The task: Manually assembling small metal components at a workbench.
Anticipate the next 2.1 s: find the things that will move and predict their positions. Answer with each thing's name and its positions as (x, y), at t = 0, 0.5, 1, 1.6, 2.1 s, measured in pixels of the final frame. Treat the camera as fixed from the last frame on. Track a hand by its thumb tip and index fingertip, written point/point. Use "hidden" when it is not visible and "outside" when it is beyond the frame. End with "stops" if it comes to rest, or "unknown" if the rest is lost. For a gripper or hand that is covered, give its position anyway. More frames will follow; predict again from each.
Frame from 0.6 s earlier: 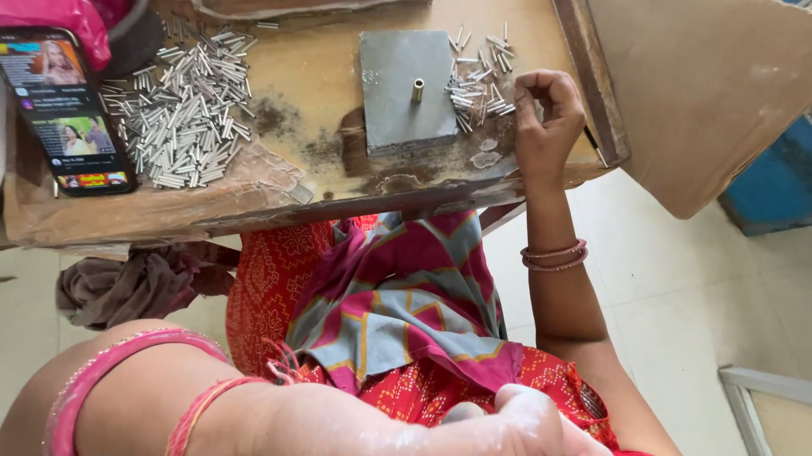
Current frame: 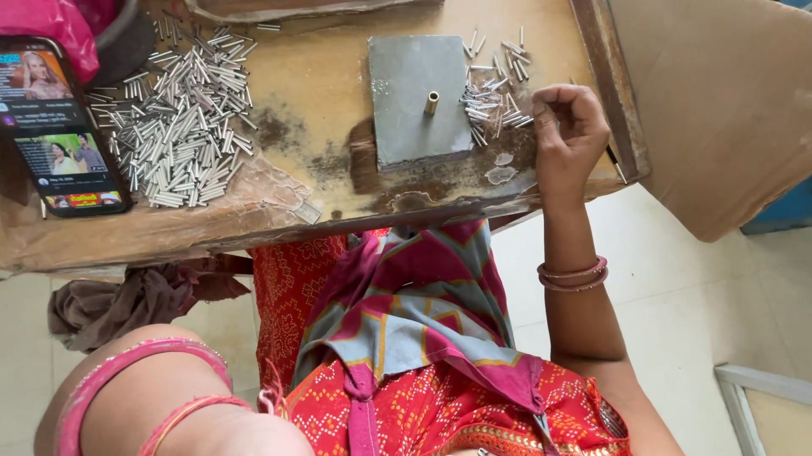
right hand: (535, 101)/(543, 99) (594, 75)/(601, 68) (378, 204)/(370, 188) (381, 172)/(375, 164) (378, 176)/(375, 164)

